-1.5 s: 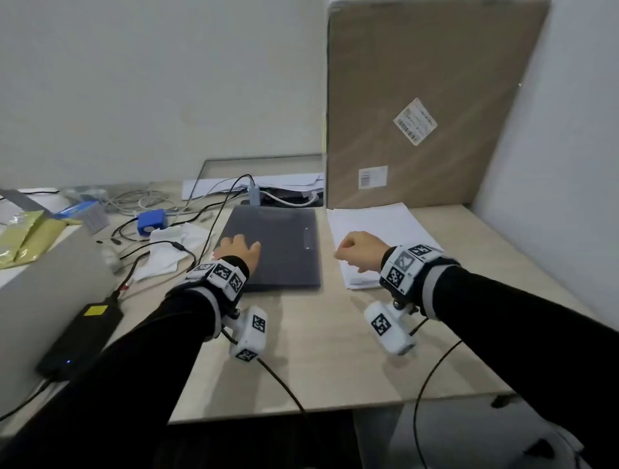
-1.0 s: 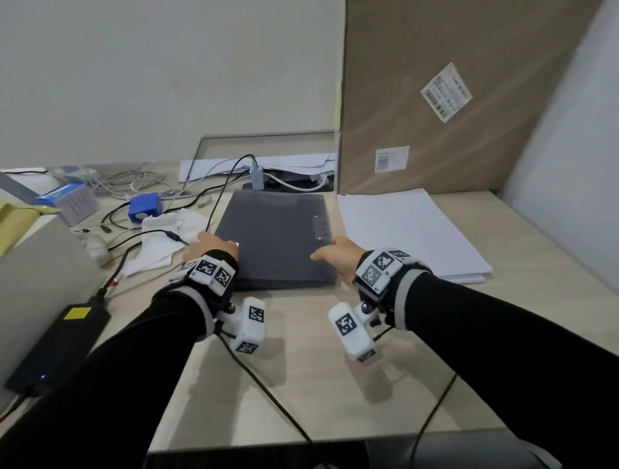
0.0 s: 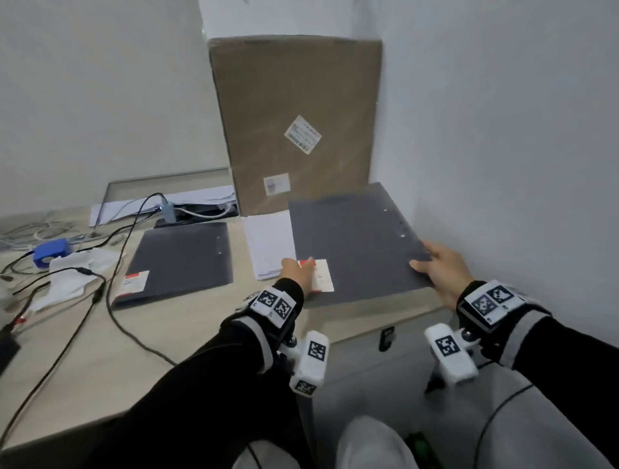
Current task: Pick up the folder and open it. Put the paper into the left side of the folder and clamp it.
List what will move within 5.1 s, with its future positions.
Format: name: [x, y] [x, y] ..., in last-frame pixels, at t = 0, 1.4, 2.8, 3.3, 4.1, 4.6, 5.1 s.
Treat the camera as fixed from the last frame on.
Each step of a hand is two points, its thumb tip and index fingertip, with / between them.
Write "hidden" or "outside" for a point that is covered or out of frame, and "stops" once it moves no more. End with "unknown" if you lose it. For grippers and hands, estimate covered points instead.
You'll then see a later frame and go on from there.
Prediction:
gray plastic folder with metal clips: [356, 246] [368, 313] [368, 322] [361, 336] [356, 363] [353, 363] [352, 359]
left hand: [310, 258]/[305, 268] [319, 234]/[328, 250] [262, 333]/[250, 321] [231, 318]/[228, 319] [344, 319]/[332, 289] stops
right hand: [413, 268]/[404, 245] [322, 302]/[305, 269] [339, 343]/[340, 299] [325, 365]/[327, 316] [354, 290]/[356, 267] [351, 289]/[349, 272] [390, 251]/[385, 255]

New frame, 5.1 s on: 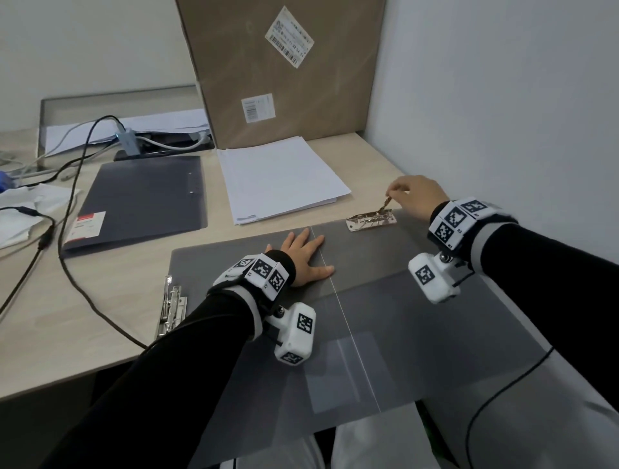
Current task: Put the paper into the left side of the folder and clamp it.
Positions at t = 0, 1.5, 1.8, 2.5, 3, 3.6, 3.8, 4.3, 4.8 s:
sheaf of white paper: [279, 178] [279, 178] [271, 166] [269, 163] [271, 165] [268, 167] [268, 166] [269, 163] [267, 145]
left hand: [333, 268]/[322, 236] [261, 199]/[237, 194] [263, 196]/[243, 192] [246, 182]/[242, 190] [242, 186]/[240, 191] [246, 197]/[241, 194] [253, 192]/[241, 190] [243, 173]/[240, 175] [233, 184]/[236, 175]
right hand: [391, 193]/[384, 197] [322, 189]/[326, 190] [319, 193]/[321, 194] [316, 204]/[324, 198] [316, 200]/[318, 195] [313, 202]/[320, 193] [314, 197]/[321, 195] [317, 187]/[322, 190] [315, 164]/[322, 173]

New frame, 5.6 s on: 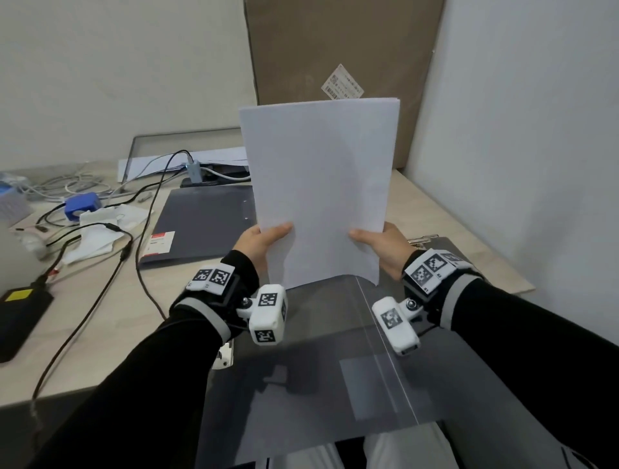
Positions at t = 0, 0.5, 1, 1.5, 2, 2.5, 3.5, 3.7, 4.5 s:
gray plastic folder with metal clips: [377, 338] [377, 338] [384, 355] [417, 326] [430, 292] [431, 287] [419, 311] stops
sheaf of white paper: [321, 190] [337, 208] [341, 284] [384, 249] [347, 291] [344, 293] [342, 318] [343, 319] [348, 327]
left hand: [291, 229]/[296, 226] [272, 241]/[272, 238] [275, 299]/[266, 284] [299, 286]/[292, 268] [278, 304]/[265, 273] [277, 310]/[273, 288] [307, 318]/[291, 282] [311, 325]/[294, 288] [313, 325]/[295, 291]
right hand: [349, 235]/[350, 228] [379, 232]/[380, 232] [386, 296]/[389, 295] [427, 280]/[433, 278] [404, 318]/[411, 314] [401, 326]/[408, 321] [392, 334]/[398, 328] [391, 336]/[395, 331] [345, 329]/[349, 269]

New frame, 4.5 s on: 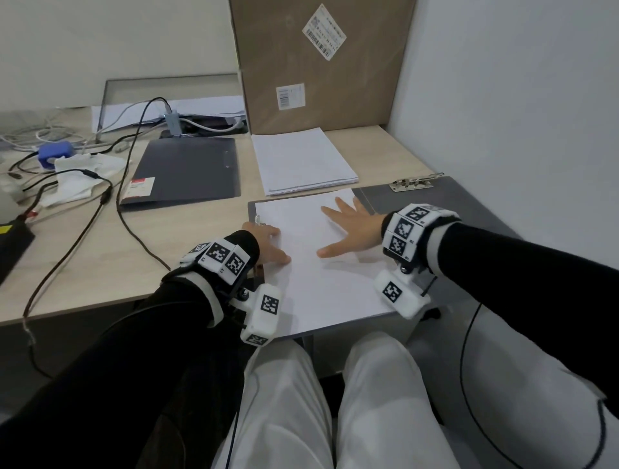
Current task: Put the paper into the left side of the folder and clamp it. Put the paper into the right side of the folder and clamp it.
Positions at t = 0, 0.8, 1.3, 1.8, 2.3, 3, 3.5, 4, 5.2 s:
sheaf of white paper: [301, 160] [301, 160] [301, 160] [301, 160] [301, 160] [301, 160] [299, 156] [299, 156] [327, 133]
left hand: [290, 257]/[274, 229] [240, 208]/[252, 215] [267, 259]/[261, 236] [266, 269]/[259, 232] [260, 194]/[257, 191] [269, 175]/[268, 176] [274, 166]/[273, 169] [277, 164]/[275, 170] [296, 176]/[295, 175]
right hand: [319, 256]/[326, 207] [307, 269]/[311, 217] [306, 268]/[310, 218] [305, 267]/[310, 218] [310, 202]/[322, 185] [322, 182]/[338, 171] [321, 181]/[337, 172] [321, 178]/[337, 172] [356, 174]/[357, 174]

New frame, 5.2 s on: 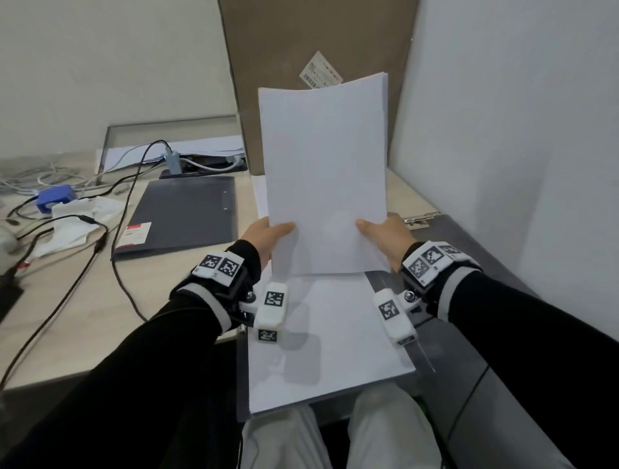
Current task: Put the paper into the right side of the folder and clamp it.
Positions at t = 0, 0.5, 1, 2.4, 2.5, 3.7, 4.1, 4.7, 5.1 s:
sheaf of white paper: [325, 179] [433, 237] [411, 251] [398, 318] [400, 317] [388, 308] stops
left hand: [293, 225]/[292, 222] [361, 270]/[367, 258] [352, 299]/[348, 270] [322, 271]/[314, 258] [321, 269]/[313, 251] [335, 279]/[317, 258] [330, 276]/[312, 254] [336, 283]/[309, 250] [340, 287]/[316, 262]
right hand: [355, 221]/[357, 220] [469, 264]/[484, 269] [446, 277]/[455, 277] [451, 303]/[453, 306] [450, 302]/[454, 305] [443, 294]/[447, 292] [439, 291]/[446, 288] [438, 290]/[446, 288] [442, 290]/[454, 285]

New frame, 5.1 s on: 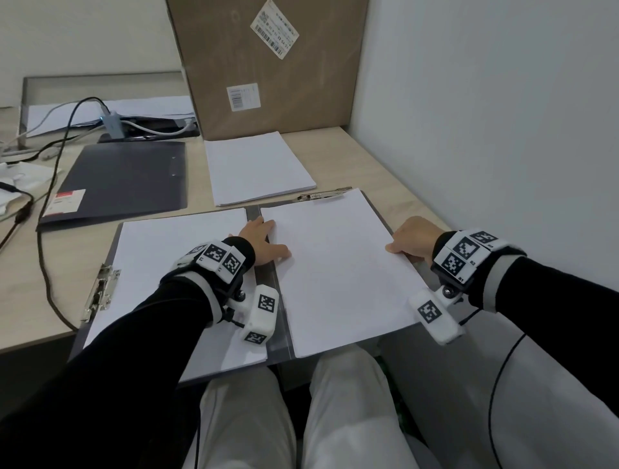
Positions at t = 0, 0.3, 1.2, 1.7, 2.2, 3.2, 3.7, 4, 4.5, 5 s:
gray plastic folder with metal clips: [267, 276] [267, 276] [267, 276] [267, 276] [267, 276] [267, 276] [268, 284] [266, 287] [300, 228] [303, 219]
sheaf of white paper: [174, 283] [174, 283] [174, 283] [174, 283] [174, 283] [174, 283] [174, 283] [174, 283] [230, 236] [242, 222]
sheaf of white paper: [335, 269] [334, 270] [344, 271] [344, 271] [344, 271] [344, 271] [343, 274] [349, 275] [377, 204] [374, 199]
left hand: [294, 250]/[270, 228] [291, 249]/[268, 224] [327, 196]/[318, 179] [340, 174]/[339, 172] [297, 181]/[296, 188] [289, 220]/[281, 202] [293, 292]/[285, 248] [294, 292]/[283, 248] [238, 235]/[217, 196] [195, 238]/[159, 233]
right hand: [393, 250]/[403, 243] [386, 245]/[384, 217] [336, 246]/[352, 208] [337, 247]/[351, 208] [335, 246]/[351, 207] [359, 222]/[366, 212] [387, 270]/[409, 279] [406, 286]/[401, 258] [435, 227]/[436, 194] [430, 222]/[428, 194]

